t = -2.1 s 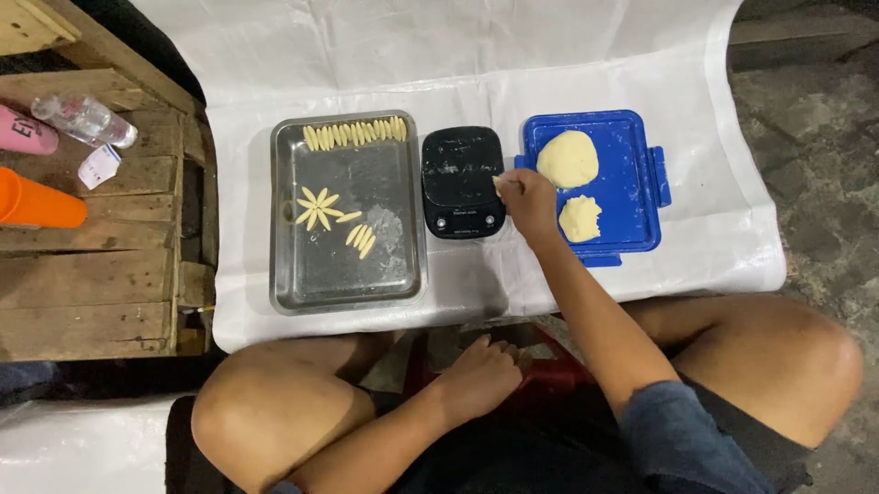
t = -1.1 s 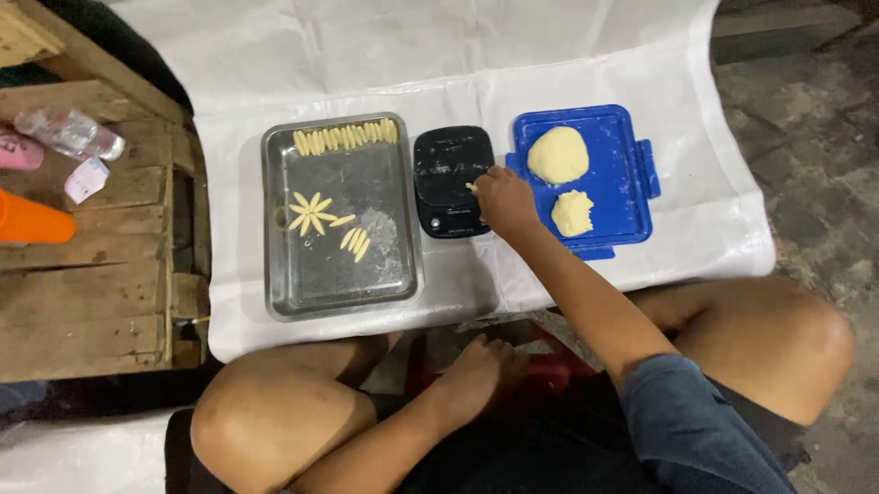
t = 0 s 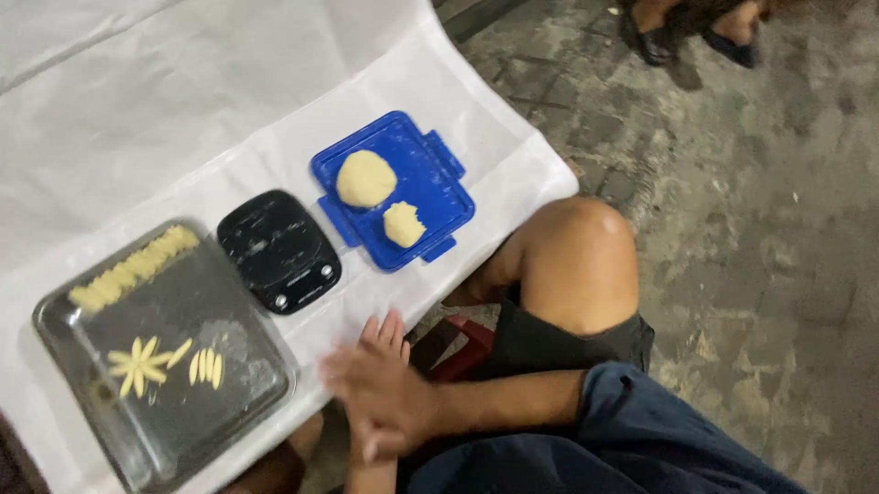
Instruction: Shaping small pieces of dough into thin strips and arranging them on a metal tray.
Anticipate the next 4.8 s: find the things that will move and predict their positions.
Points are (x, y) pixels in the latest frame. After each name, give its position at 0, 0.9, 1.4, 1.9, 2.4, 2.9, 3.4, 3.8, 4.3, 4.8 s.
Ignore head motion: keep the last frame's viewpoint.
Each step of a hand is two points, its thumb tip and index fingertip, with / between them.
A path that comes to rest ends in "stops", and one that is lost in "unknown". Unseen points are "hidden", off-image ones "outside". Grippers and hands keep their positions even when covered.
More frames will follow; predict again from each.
left hand: (362, 360)/(345, 338) (333, 365)/(361, 327) (342, 378)/(353, 322) (360, 364)/(372, 310) (290, 345)/(339, 306) (327, 327)/(371, 309) (369, 345)/(379, 324) (343, 365)/(369, 360) (315, 385)/(365, 334) (318, 381)/(366, 341)
right hand: (359, 429)/(326, 358) (375, 416)/(351, 328) (380, 380)/(355, 314) (391, 338)/(379, 276) (374, 396)/(346, 310) (373, 445)/(343, 372) (354, 397)/(344, 313) (356, 404)/(344, 339) (383, 458)/(342, 398) (380, 451)/(343, 380)

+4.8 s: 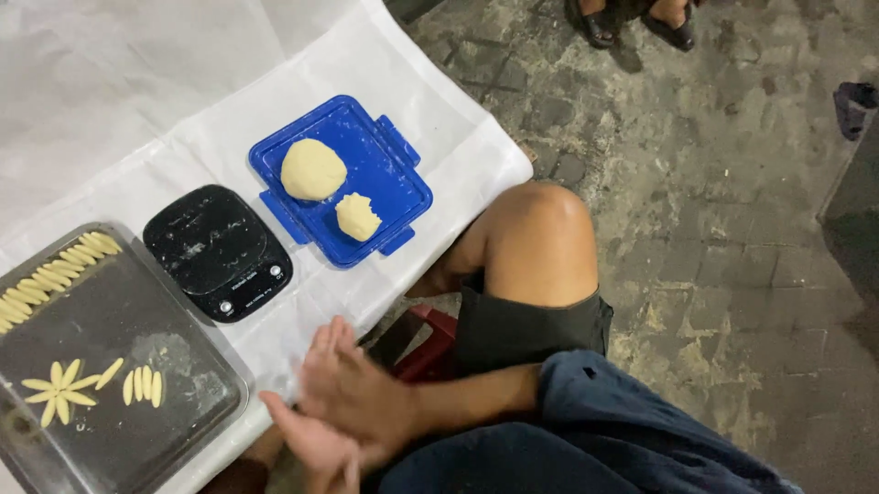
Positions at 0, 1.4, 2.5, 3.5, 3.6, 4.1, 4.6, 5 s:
left hand: (279, 390)/(329, 342) (278, 417)/(299, 336) (272, 387)/(322, 325) (268, 387)/(327, 324) (256, 399)/(318, 323) (250, 398)/(308, 324) (247, 398)/(306, 326) (240, 393)/(303, 322)
right hand: (349, 460)/(304, 388) (350, 449)/(299, 347) (374, 420)/(323, 321) (367, 457)/(316, 368) outside/(305, 422) outside/(286, 409) (349, 493)/(287, 407) (331, 464)/(287, 388)

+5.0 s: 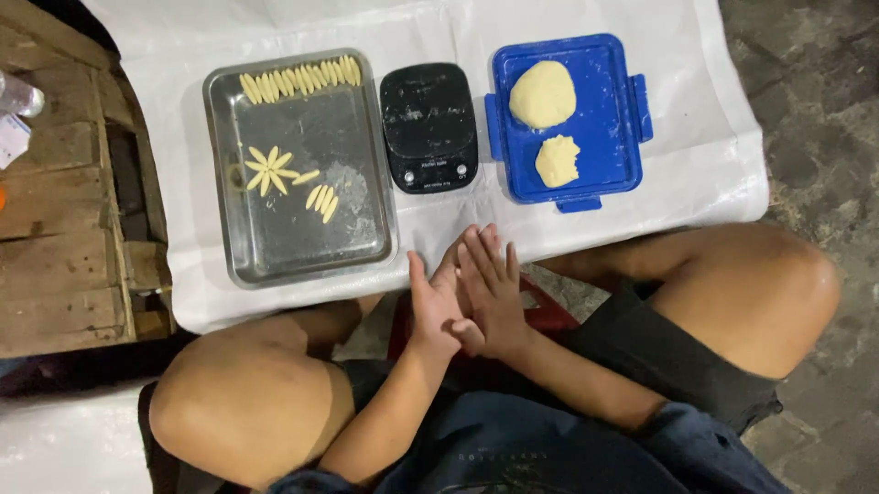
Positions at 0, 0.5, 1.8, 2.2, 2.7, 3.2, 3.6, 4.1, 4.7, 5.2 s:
small dough piece: hidden (452, 258) (313, 200) stops
smaller ragged dough lump: (558, 161) (558, 161) (558, 161) (558, 161) (554, 161) (554, 151) (546, 151) (527, 193) (498, 258) (508, 286)
left hand: (406, 252)/(477, 225) (423, 244)/(451, 233) (320, 246)/(292, 219) (342, 235)/(318, 214) (398, 233)/(392, 210) (428, 240)/(424, 210) (461, 242)/(456, 214) (461, 220)/(484, 212) (502, 246)/(502, 223) (551, 313)/(512, 224)
right hand: (439, 352)/(443, 271) (573, 262)/(578, 193) (507, 247)/(513, 215) (488, 248)/(489, 226) (541, 159)/(579, 135) (532, 157)/(547, 151) (536, 146)/(549, 152) (513, 213)/(505, 209) (530, 259)/(511, 203) (526, 288)/(500, 224)

